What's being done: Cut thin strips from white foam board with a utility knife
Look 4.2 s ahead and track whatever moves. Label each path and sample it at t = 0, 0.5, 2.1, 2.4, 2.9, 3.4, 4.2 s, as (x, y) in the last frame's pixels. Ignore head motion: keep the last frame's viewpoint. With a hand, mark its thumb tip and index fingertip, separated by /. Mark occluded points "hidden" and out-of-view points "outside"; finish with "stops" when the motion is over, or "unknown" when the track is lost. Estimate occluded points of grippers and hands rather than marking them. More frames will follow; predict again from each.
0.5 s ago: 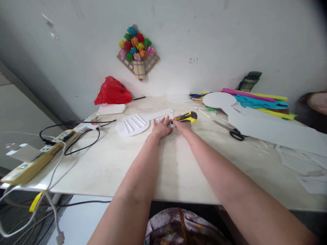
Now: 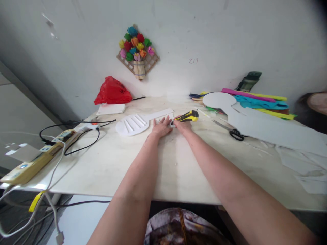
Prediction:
yellow and black utility knife: (186, 117) (187, 117) (193, 114) (191, 117) (199, 118) stops
left hand: (171, 128)/(172, 118) (171, 130)/(172, 119) (175, 129)/(171, 121) (173, 129)/(168, 122) (163, 118)/(163, 115) (169, 117)/(166, 115) (162, 122)/(158, 124)

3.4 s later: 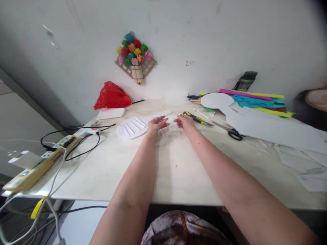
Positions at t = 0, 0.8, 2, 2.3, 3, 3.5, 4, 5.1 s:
yellow and black utility knife: (197, 119) (197, 119) (197, 119) (197, 119) (197, 119) (196, 119) (195, 118) (186, 114)
small white foam board piece: (173, 124) (172, 123) (172, 123) (172, 123) (172, 121) (181, 115) stops
thin white foam strip: hidden (169, 130) (171, 128) (170, 127) (165, 116) (172, 120) (176, 122) (174, 128)
thin white foam strip: hidden (158, 125) (166, 126) (172, 124) (164, 118) (171, 121) (174, 123) (170, 126)
left hand: (167, 119)/(165, 117) (161, 124)/(157, 127) (172, 129)/(169, 127) (172, 128)/(172, 129) (166, 121)/(164, 121) (168, 125)/(168, 124) (169, 126)/(170, 127) (165, 124)/(162, 124)
right hand: (177, 115)/(178, 117) (176, 120)/(176, 119) (176, 114)/(177, 114) (175, 114)/(178, 115) (172, 130)/(171, 125) (187, 119)/(186, 117) (196, 120)/(195, 118) (184, 120)/(185, 120)

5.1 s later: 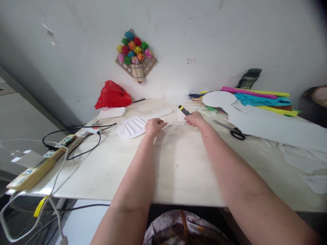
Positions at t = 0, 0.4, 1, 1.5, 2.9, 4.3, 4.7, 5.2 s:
yellow and black utility knife: (186, 113) (195, 105) (189, 111) (183, 112) (199, 111) (182, 114) (183, 115) (180, 116)
thin white foam strip: (175, 127) (175, 127) (173, 127) (173, 128) (176, 124) (171, 119) (172, 120) (170, 122)
thin white foam strip: (171, 125) (170, 126) hidden hidden hidden (158, 130) (162, 123) (166, 117)
left hand: (166, 123)/(163, 123) (167, 121)/(165, 123) (179, 124)/(172, 117) (171, 120)/(171, 118) (171, 127)/(171, 127) (160, 126)/(156, 127) (161, 125)/(159, 126) (170, 118)/(166, 119)
right hand: (185, 120)/(186, 120) (188, 106)/(190, 109) (183, 105)/(181, 112) (175, 107)/(176, 113) (186, 107)/(187, 108) (172, 117)/(174, 117) (173, 118)/(175, 118) (169, 120)/(171, 120)

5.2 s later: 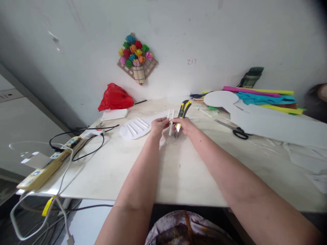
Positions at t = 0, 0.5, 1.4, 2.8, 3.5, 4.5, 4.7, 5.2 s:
yellow and black utility knife: (181, 116) (181, 117) (181, 115) (170, 117) (172, 121) (187, 105) (190, 107) (190, 114)
thin white foam strip: (172, 122) (171, 122) (172, 122) (175, 128) (171, 126) (174, 125) (174, 124) (170, 125)
thin white foam strip: (168, 118) (170, 119) (170, 120) (174, 128) (170, 126) (173, 126) (173, 125) (169, 127)
left hand: (172, 118)/(168, 120) (173, 119)/(170, 120) (171, 115)/(170, 119) (168, 118)/(164, 122) (169, 124)/(166, 120) (169, 128)/(169, 126) (168, 127)/(168, 126) (159, 121)/(159, 118)
right hand: (171, 120)/(173, 120) (171, 121)/(173, 120) (173, 120)/(172, 120) (170, 126)/(172, 125) (175, 127)/(175, 126) (179, 107)/(183, 113) (179, 108)/(181, 112) (179, 111)/(178, 113)

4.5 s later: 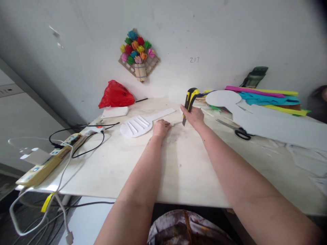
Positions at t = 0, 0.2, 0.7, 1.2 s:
yellow and black utility knife: (189, 104) (192, 106) (192, 113) (190, 116)
left hand: (170, 126)/(170, 124) (169, 126)/(169, 125) (160, 120)/(160, 116) (162, 122)/(164, 119)
right hand: (181, 106)/(185, 112) (181, 107)/(183, 110) (181, 110)/(180, 112) (178, 113)/(179, 112)

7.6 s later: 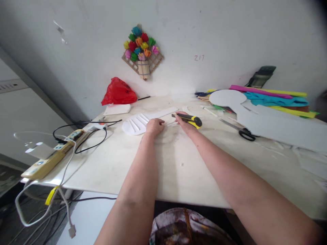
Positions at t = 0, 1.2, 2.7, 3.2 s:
yellow and black utility knife: (188, 119) (180, 120) (180, 121) hidden
right hand: (175, 116)/(175, 114) (168, 120)/(167, 121) (168, 120)/(168, 120) unknown

